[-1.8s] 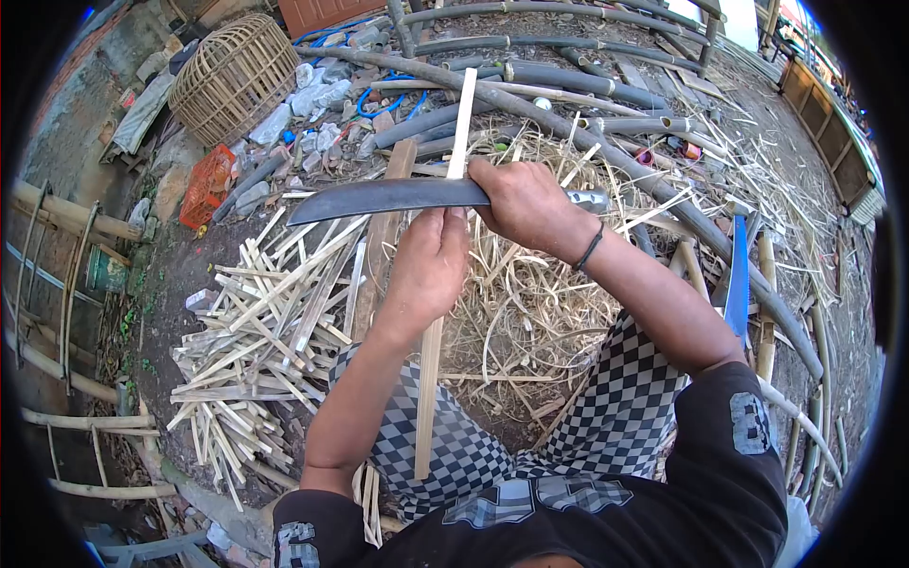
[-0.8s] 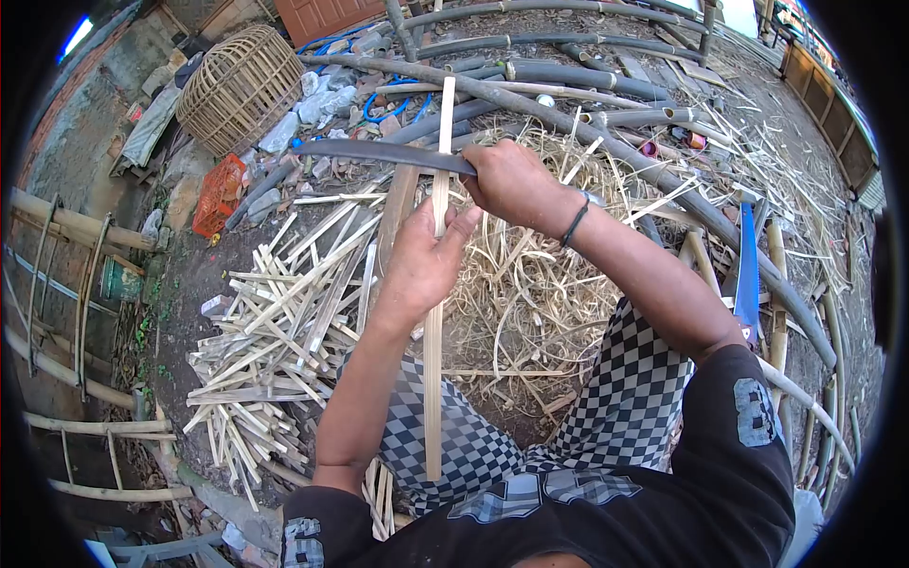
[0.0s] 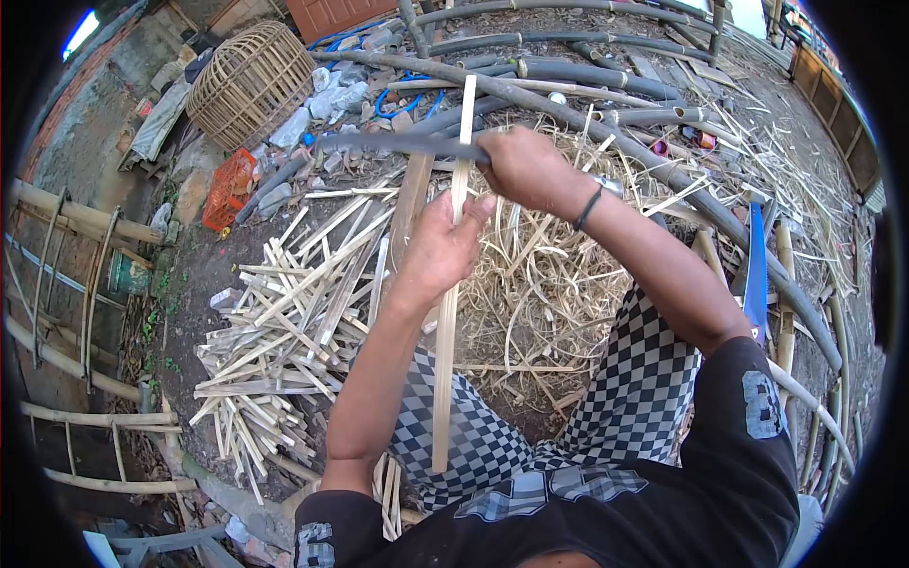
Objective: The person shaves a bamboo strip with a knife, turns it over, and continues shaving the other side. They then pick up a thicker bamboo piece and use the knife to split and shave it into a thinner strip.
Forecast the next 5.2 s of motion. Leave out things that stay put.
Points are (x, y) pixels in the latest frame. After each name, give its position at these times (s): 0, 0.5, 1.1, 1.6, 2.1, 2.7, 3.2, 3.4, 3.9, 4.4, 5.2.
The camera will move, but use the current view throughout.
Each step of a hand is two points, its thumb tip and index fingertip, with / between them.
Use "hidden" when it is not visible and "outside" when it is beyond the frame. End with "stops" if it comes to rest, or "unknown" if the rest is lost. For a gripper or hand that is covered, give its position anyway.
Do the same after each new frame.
large dark-bladed knife: (462, 151) (449, 179) (453, 124) (439, 161) (459, 126) (531, 131) (554, 93) (571, 80) (593, 90) (608, 94) (622, 97)
flat pale bamboo strip: (450, 273) (443, 277) (448, 284) (436, 275) (441, 289) (427, 259) (398, 173) (405, 214) (410, 231) (412, 237) (416, 247)
left hand: (491, 195)/(481, 204) (479, 184)/(472, 203) (483, 185)/(474, 207) (471, 180)/(461, 202) (473, 194)/(470, 221) (426, 193)/(446, 198) (396, 145)/(414, 134) (400, 189)/(410, 211) (439, 217)/(419, 234) unknown
right hand: (481, 156)/(494, 151) (474, 182)/(481, 177) (470, 149)/(480, 150) (462, 176)/(466, 166) (475, 135)/(488, 141) (523, 125)/(514, 145) (549, 89)/(519, 111) (573, 83)/(527, 95) (595, 120)/(543, 114) (612, 116)/(552, 123) (618, 122)/(562, 122)

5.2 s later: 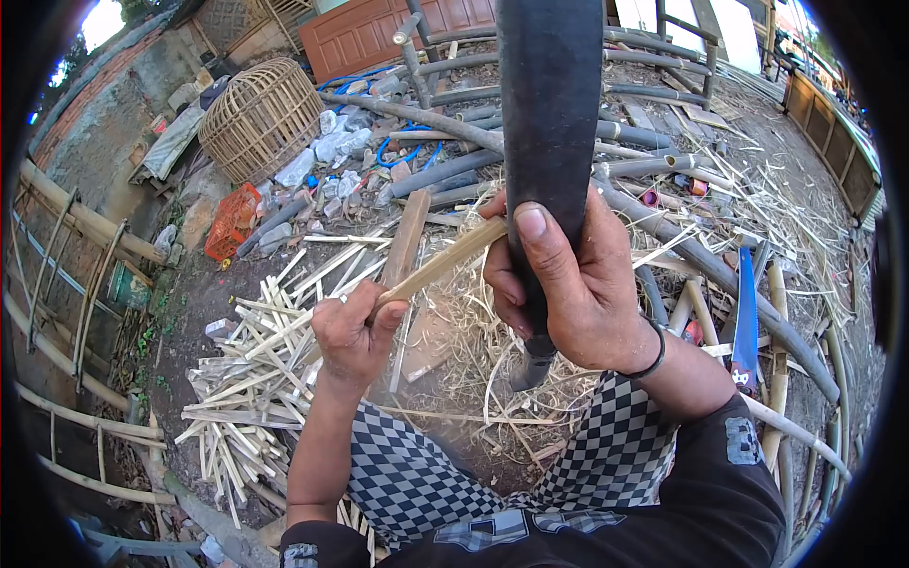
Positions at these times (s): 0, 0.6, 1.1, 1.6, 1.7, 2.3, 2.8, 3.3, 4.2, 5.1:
large dark-bladed knife: (548, 170) (555, 163) (554, 163) (528, 166) (526, 166) (514, 167) (502, 162) (499, 173) (506, 193) (485, 176)
flat pale bamboo strip: (379, 305) (394, 295) (403, 302) (400, 305) (399, 306) (400, 305) (398, 302) (397, 304) (400, 297) (383, 299)
left hand: (413, 298)/(388, 300) (416, 284)/(397, 301) (429, 297)/(411, 301) (421, 300)/(403, 300) (422, 299)/(402, 301) (425, 301)/(407, 309) (420, 299)/(402, 306) (419, 299)/(400, 308) (420, 287)/(399, 306) (405, 287)/(389, 306)
right hand: (535, 199)/(494, 198) (547, 174)/(496, 176) (544, 172)/(489, 181) (515, 168)/(476, 199) (512, 165)/(477, 194) (497, 177)/(498, 199) (489, 182)/(499, 195) (488, 182)/(488, 201) (521, 140)/(468, 196) (465, 198)/(496, 223)

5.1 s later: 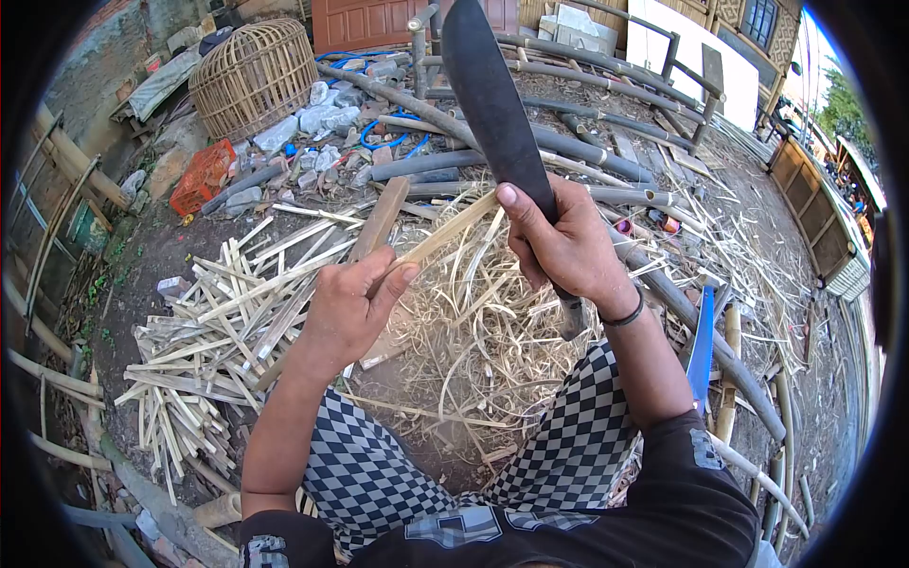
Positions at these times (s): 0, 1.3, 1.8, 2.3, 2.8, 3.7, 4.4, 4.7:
large dark-bladed knife: (520, 168) (500, 176) (477, 193) (519, 178) (467, 208) (489, 178) (478, 187) (459, 192)
flat pale bamboo strip: (384, 273) (371, 259) (369, 259) (360, 258) (370, 260) (368, 258) (364, 252) (363, 250)
left hand: (412, 263)/(385, 282) (399, 240)/(374, 272) (395, 239)/(374, 268) (380, 245)/(362, 267) (387, 233)/(387, 258) (384, 242)/(372, 238) (391, 241)/(368, 242) (391, 235)/(369, 238)
right hand: (500, 184)/(517, 215) (478, 202)/(485, 223) (463, 221)/(471, 243) (494, 187)/(496, 214) (422, 252)/(433, 247) (484, 186)/(480, 192) (471, 187)/(473, 189) (453, 199)/(452, 198)

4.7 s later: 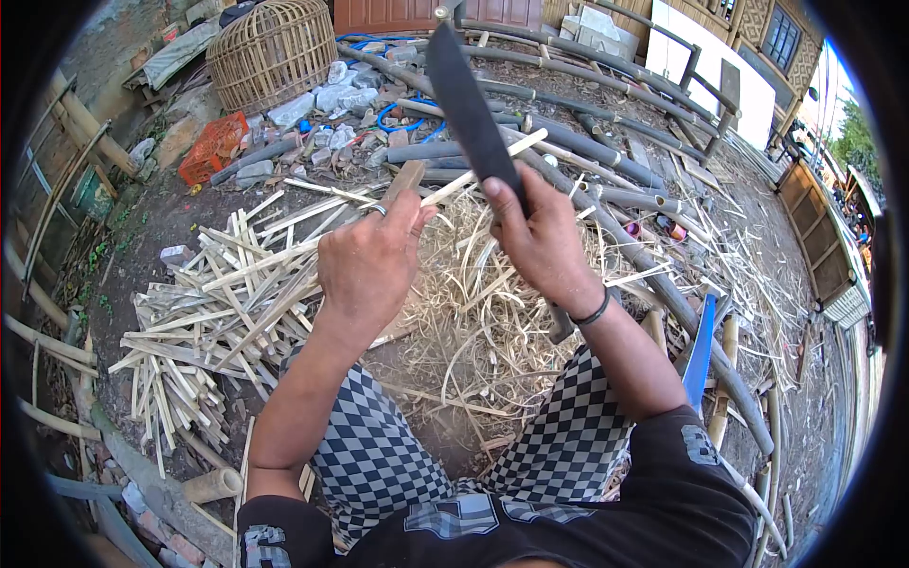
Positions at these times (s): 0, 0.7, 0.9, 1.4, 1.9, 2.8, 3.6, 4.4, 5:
large dark-bladed knife: (497, 173) (536, 180) (532, 202) (519, 204) (548, 207) (532, 214) (532, 166) (530, 155) (519, 172)
flat pale bamboo strip: (398, 220) (379, 218) (383, 217) (406, 219) (357, 191) (370, 196) (388, 235) (405, 239) (379, 233)
left hand: (428, 208)/(404, 209) (400, 190)/(394, 218) (405, 193)/(400, 220) (434, 194)/(429, 220) (376, 166)/(373, 193) (378, 171)/(367, 225) (436, 208)/(405, 228) (433, 207)/(409, 247) (422, 201)/(400, 211)
right hand: (492, 179)/(489, 179) (527, 151)/(516, 170) (500, 178)/(503, 185) (467, 211)/(475, 213) (499, 205)/(505, 206) (496, 194)/(498, 198) (527, 161)/(522, 168) (521, 145)/(514, 163) (514, 156)/(507, 180)

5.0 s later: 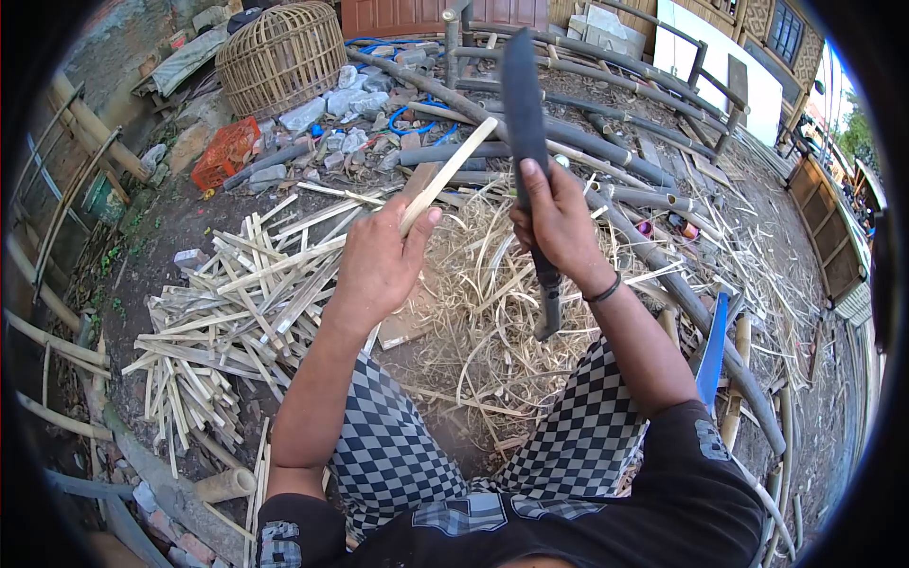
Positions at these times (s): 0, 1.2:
large dark-bladed knife: (531, 173) (517, 354)
left hand: (436, 203)/(415, 213) (352, 313)/(355, 311)
right hand: (526, 158)/(519, 182) (497, 324)/(494, 322)

